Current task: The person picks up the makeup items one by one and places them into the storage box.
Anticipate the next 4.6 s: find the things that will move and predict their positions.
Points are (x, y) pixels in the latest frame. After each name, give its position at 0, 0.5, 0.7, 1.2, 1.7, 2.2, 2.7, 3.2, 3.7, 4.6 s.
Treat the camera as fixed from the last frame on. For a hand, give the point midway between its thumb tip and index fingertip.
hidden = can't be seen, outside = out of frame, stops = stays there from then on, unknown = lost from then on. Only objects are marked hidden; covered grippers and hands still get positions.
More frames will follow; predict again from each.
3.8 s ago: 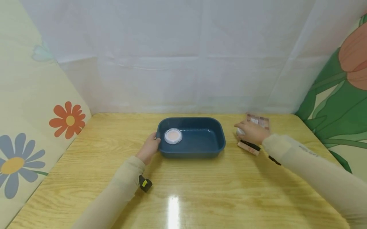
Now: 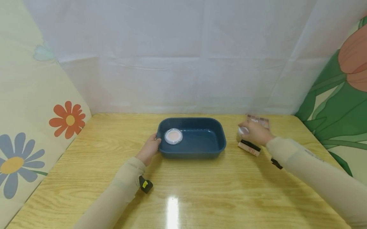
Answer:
small round white compact: (244, 131) (244, 132) (244, 132) (241, 132) (237, 133) (230, 133) (222, 134) (217, 135) (211, 136) (203, 138)
right hand: (242, 131) (243, 132) (242, 132) (240, 132) (236, 133) (228, 133) (221, 133) (214, 135) (209, 137) (201, 139)

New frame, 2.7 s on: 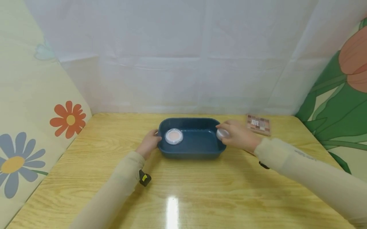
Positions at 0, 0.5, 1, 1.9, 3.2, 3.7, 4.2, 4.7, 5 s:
small round white compact: (222, 134) (217, 136) (212, 137) (203, 139) (194, 141) (191, 142) (188, 143) (184, 144) (181, 146)
right hand: (221, 133) (215, 136) (209, 137) (201, 140) (192, 143) (189, 144) (187, 146) (183, 148) (180, 149)

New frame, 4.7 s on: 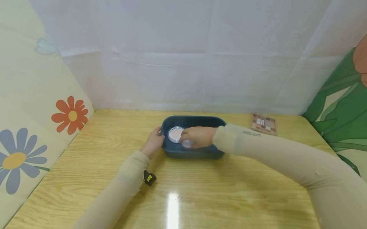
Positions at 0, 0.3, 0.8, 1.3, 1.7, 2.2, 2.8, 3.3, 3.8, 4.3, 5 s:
small round white compact: (188, 144) (184, 145) (181, 147) (178, 147) (177, 147) stops
right hand: (186, 147) (183, 148) (179, 149) (176, 149) (175, 149) (172, 149) (176, 145) (183, 139) (188, 136) (192, 137) (196, 135)

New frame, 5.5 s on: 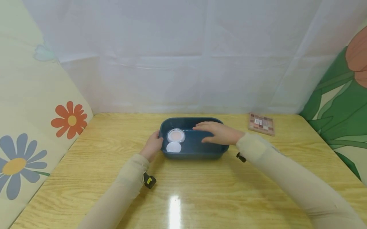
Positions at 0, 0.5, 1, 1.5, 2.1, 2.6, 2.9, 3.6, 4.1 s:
right hand: (199, 136) (203, 135) (209, 135) (213, 135) (219, 134) (225, 134) (231, 133) (238, 135) (241, 135)

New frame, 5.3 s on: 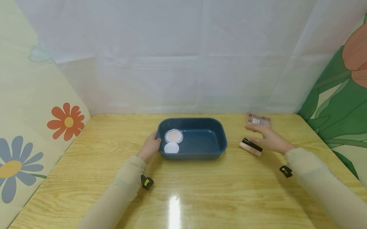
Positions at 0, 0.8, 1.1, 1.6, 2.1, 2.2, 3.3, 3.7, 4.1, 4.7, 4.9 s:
right hand: (250, 133) (253, 132) (255, 131) (259, 129) (261, 128) (262, 128) (264, 126) (265, 124) (264, 125) (266, 121) (265, 122)

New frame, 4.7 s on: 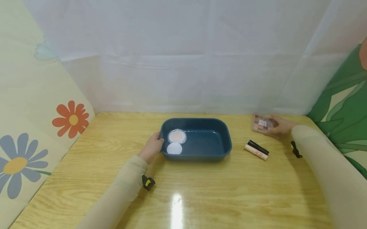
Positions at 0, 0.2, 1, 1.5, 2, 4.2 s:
right hand: (273, 123) (272, 124) (272, 121) (275, 118) (280, 116) unknown

